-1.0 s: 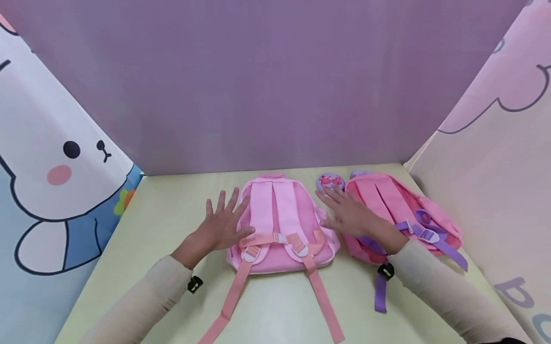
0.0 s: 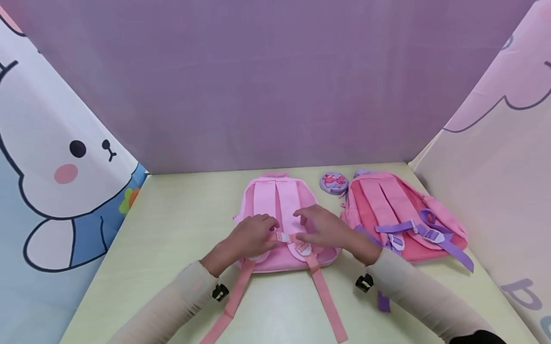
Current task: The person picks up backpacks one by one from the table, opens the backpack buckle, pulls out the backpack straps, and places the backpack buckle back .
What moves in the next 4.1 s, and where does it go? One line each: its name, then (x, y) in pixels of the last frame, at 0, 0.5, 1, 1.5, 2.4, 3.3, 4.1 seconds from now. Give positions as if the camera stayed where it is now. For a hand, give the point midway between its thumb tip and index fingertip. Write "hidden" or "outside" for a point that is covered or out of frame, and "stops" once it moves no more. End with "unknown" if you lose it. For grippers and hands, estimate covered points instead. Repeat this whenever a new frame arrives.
right hand: (293, 226) (285, 239) stops

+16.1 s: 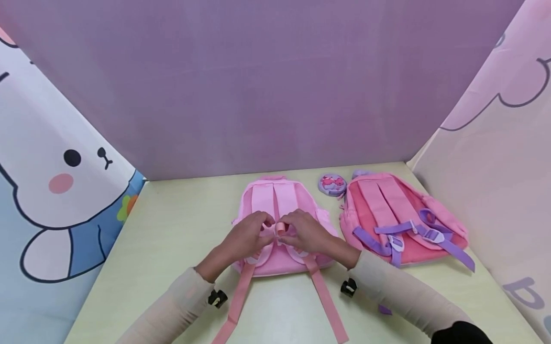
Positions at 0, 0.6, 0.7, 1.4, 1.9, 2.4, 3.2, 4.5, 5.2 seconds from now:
left hand: (272, 232) (277, 231) (277, 230) (279, 228) (281, 226) (283, 225) (279, 215) (272, 239) (273, 236)

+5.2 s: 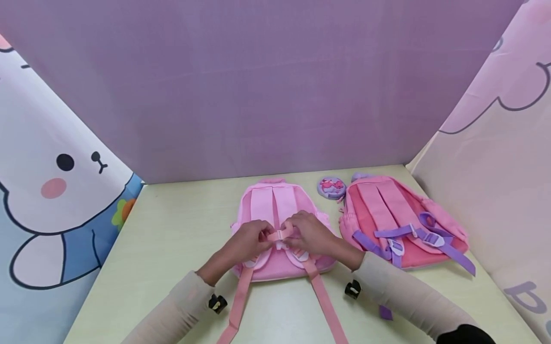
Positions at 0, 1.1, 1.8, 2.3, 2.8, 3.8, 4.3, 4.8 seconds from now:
left hand: (272, 241) (272, 241) (274, 243) (275, 245) (275, 247) (258, 229) (245, 223) (246, 225)
right hand: (282, 239) (291, 237) (302, 238) (310, 239) (314, 240) (317, 220) stops

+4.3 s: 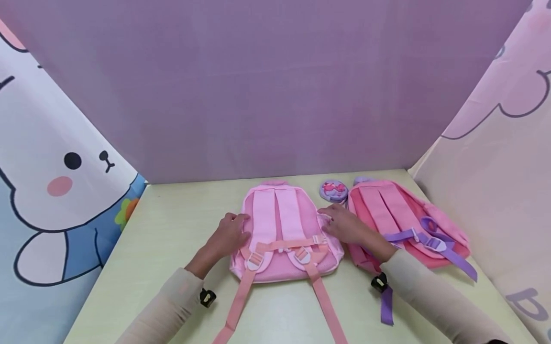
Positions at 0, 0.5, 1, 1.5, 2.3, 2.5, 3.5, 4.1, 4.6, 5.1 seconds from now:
light pink backpack with peach straps: (283, 232) (284, 233) (275, 234) (256, 234) (222, 236) (214, 236) (184, 238) stops
left hand: (247, 224) (248, 226) (240, 227) (221, 228) (187, 232) (180, 231) (151, 233) (166, 224) (238, 223) (297, 240)
right hand: (319, 219) (317, 222) (310, 223) (292, 224) (259, 227) (253, 226) (226, 228) (249, 229) (288, 224) (331, 219)

